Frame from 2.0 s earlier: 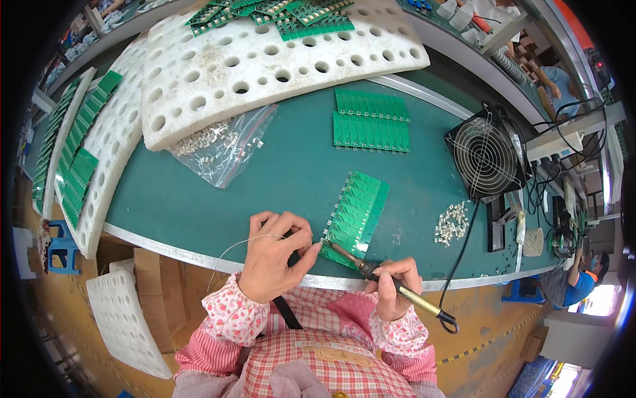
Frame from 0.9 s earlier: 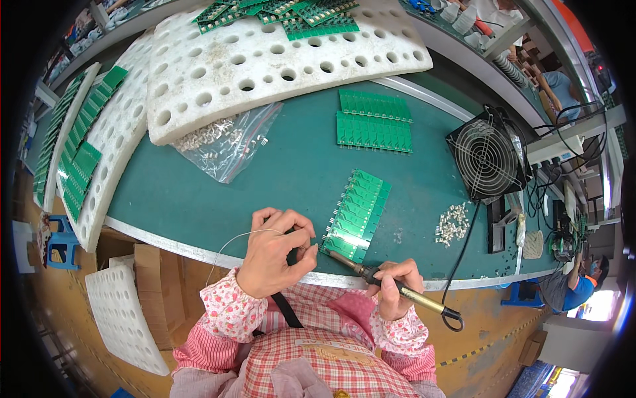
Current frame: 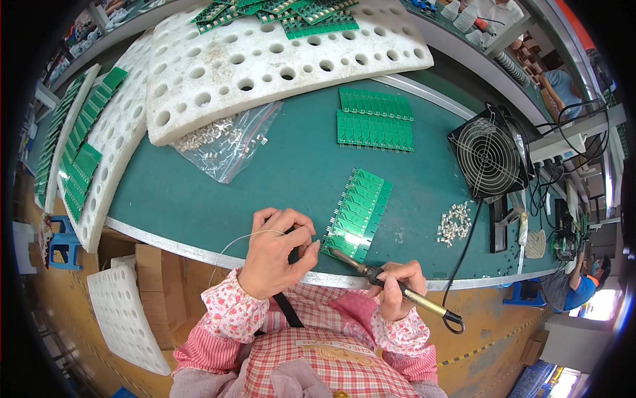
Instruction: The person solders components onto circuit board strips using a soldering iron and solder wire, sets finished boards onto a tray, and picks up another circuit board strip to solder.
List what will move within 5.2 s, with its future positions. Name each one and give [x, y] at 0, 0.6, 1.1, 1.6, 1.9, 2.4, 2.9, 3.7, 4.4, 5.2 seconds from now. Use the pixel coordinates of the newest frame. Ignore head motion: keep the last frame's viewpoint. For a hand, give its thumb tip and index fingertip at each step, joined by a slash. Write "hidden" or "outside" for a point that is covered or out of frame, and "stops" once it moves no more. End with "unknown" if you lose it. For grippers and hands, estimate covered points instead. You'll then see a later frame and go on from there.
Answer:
soldering iron: [388, 283] [386, 281] [389, 283] [410, 207] [404, 194] [428, 206] [418, 215] [415, 218] [408, 219] [414, 220]
solder wire: [248, 234] [250, 237] [250, 236] [259, 228] [251, 228] [258, 223] [257, 201] [268, 186] [269, 181] [273, 184]
green circuit board strip: [358, 215] [358, 215] [358, 215] [358, 215] [353, 222] [362, 189] [352, 189] [349, 191] [345, 188] [350, 187]
left hand: [313, 248]/[305, 248] [315, 249]/[306, 250] [313, 246]/[302, 248] [307, 237]/[295, 241] [300, 234]/[289, 242] [309, 224]/[310, 215] [292, 199]/[302, 190] [284, 198]/[295, 189] [283, 194]/[288, 183] [292, 198]/[296, 189]
right hand: [383, 276]/[385, 277] [377, 275]/[380, 277] [378, 277]/[380, 278] [391, 213]/[405, 185] [380, 200]/[397, 168] [409, 193]/[429, 179] [391, 212]/[415, 198] [382, 218]/[408, 204] [374, 218]/[399, 204] [383, 220]/[408, 207]

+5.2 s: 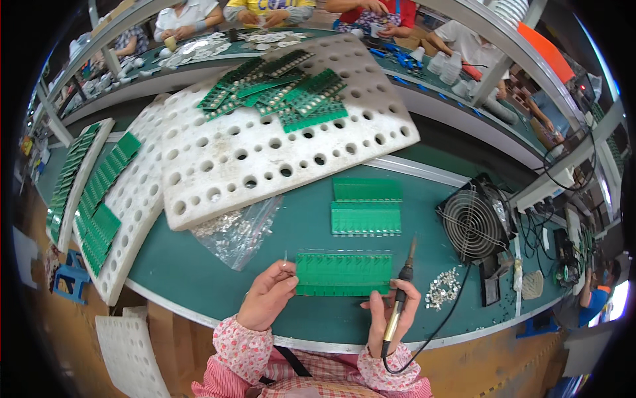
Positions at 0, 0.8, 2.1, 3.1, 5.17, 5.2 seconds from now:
soldering iron: [401, 293] [406, 294] [394, 288] [395, 328] stops
solder wire: [278, 269] [270, 279] hidden [330, 306] hidden hidden
green circuit board strip: [343, 273] [347, 277] [109, 214] stops
green circuit board strip with connectors: [230, 83] [230, 83] [230, 83] [230, 83] [177, 134] [179, 140]
left hand: [295, 280]/[298, 272] [307, 278]/[310, 280] [123, 218]/[124, 213] [365, 329]/[356, 322] [176, 158]/[162, 140] [177, 167]/[162, 145]
right hand: [374, 295]/[396, 282] [385, 293]/[404, 278] [380, 284]/[392, 267] [376, 331]/[382, 328] stops

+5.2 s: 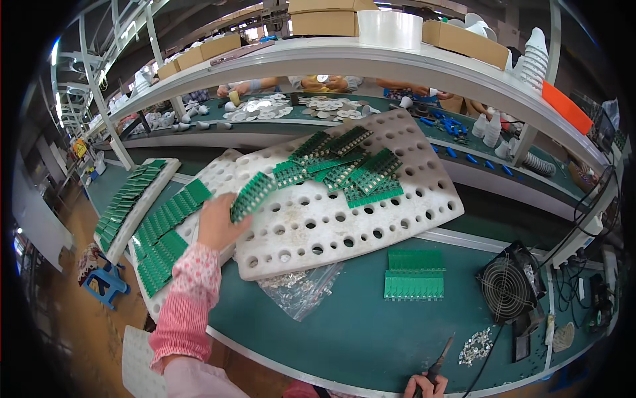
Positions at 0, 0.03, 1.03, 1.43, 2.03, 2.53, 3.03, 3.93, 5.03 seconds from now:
soldering iron: [430, 378] [430, 379] [423, 374] [420, 374] [522, 349] [454, 377] [411, 372] [414, 367] [439, 352]
solder wire: hidden hidden hidden [387, 240] [400, 223] [378, 317] [328, 349] [345, 301] [339, 306]
green circuit board strip: [415, 260] [415, 260] [415, 260] [420, 254] [418, 241] [418, 339] [393, 351] stops
green circuit board strip with connectors: [251, 196] [254, 202] [313, 210] stops
left hand: [249, 217]/[235, 197] [249, 225]/[236, 203] [365, 265]/[367, 242] [408, 264]/[407, 249] [406, 242]/[409, 237] [394, 335]/[414, 330] [362, 367]/[363, 361] [382, 320]/[377, 320] [374, 331]/[361, 332]
right hand: [411, 381]/[415, 378] [412, 381]/[416, 378] [403, 378]/[411, 374] [401, 379]/[409, 375] [520, 346]/[526, 342] [441, 377]/[450, 371] [389, 382]/[402, 368] [392, 379]/[401, 362] [436, 345]/[437, 346]

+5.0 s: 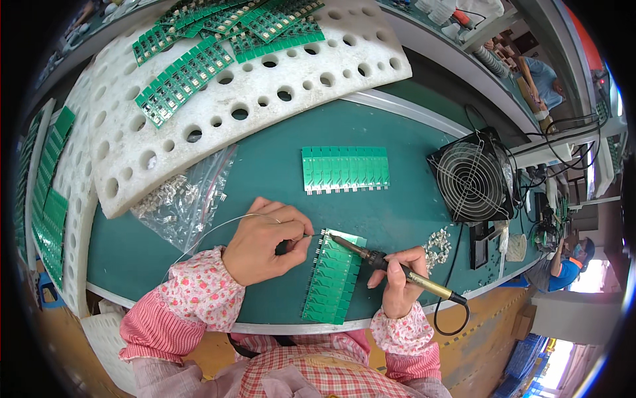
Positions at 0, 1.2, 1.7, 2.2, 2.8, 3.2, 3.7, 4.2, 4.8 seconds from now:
soldering iron: [396, 267] [392, 272] [389, 273] [400, 277] [390, 281] [385, 283] stops
left hand: [301, 244]/[284, 250] [307, 243]/[294, 246] [307, 241]/[298, 243] [303, 241]/[290, 246] [304, 249]/[287, 254] [307, 249]/[295, 251] [307, 247]/[296, 249] [309, 248]/[293, 251] [312, 247]/[298, 249]
right hand: [391, 259]/[391, 258] [384, 267]/[388, 263] [381, 270]/[385, 264] [396, 273]/[396, 268] [384, 275]/[386, 272] [379, 277]/[381, 274] stops

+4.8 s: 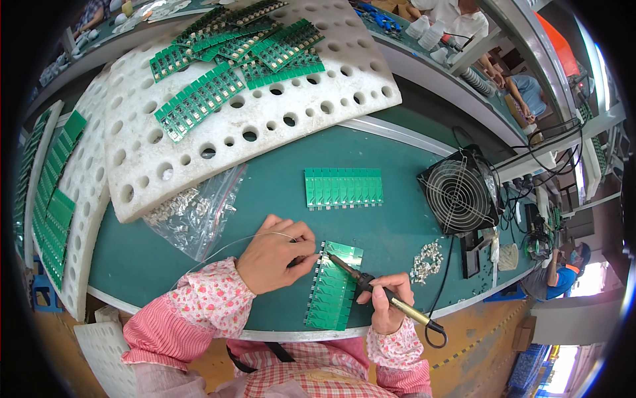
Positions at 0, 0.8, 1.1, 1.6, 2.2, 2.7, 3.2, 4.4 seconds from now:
soldering iron: [382, 290] [381, 288] [380, 288] [387, 296] [383, 297] [382, 295] [381, 294] [367, 311]
solder wire: [250, 236] [252, 235] [251, 235] [249, 233] [253, 238] [251, 238] [253, 239] [271, 319]
left hand: [314, 258]/[301, 260] [314, 259]/[304, 259] [314, 258]/[302, 260] [308, 262]/[302, 260] [311, 266]/[307, 263] [313, 265]/[304, 264] [313, 266]/[309, 264] [319, 328]/[312, 327]
right hand: [374, 286]/[376, 281] [374, 284]/[375, 279] [374, 285]/[375, 280] [386, 294]/[386, 290] [376, 291]/[376, 288] [375, 290]/[376, 287] [374, 289]/[374, 286] [348, 322]/[352, 318]

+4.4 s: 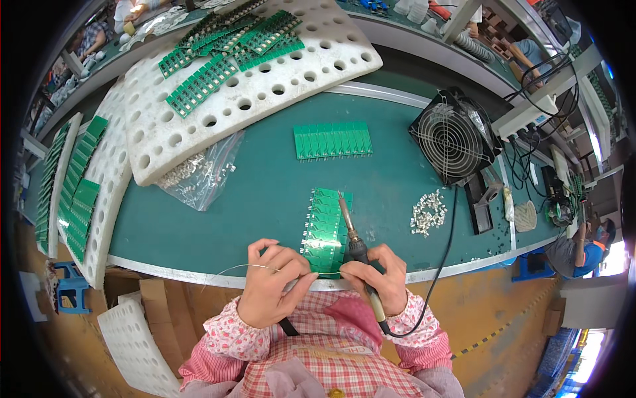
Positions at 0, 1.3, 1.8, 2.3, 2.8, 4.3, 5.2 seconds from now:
soldering iron: [362, 261] [376, 249] [379, 246] [376, 245] [376, 248] [375, 255] [376, 253]
solder wire: [263, 267] [229, 224] [231, 223] [233, 224] [232, 227] [233, 231] [236, 231]
left hand: [313, 278]/[304, 276] [298, 227]/[292, 227] [297, 226]/[288, 232] [301, 225]/[294, 225] [300, 225]/[291, 229] [299, 233]/[292, 235] [303, 231]/[294, 233]
right hand: [345, 275]/[344, 267] [365, 242]/[367, 241] [374, 239]/[372, 239] [368, 239]/[367, 237] [365, 241]/[365, 238] [365, 250]/[366, 247] [366, 248]/[367, 246]

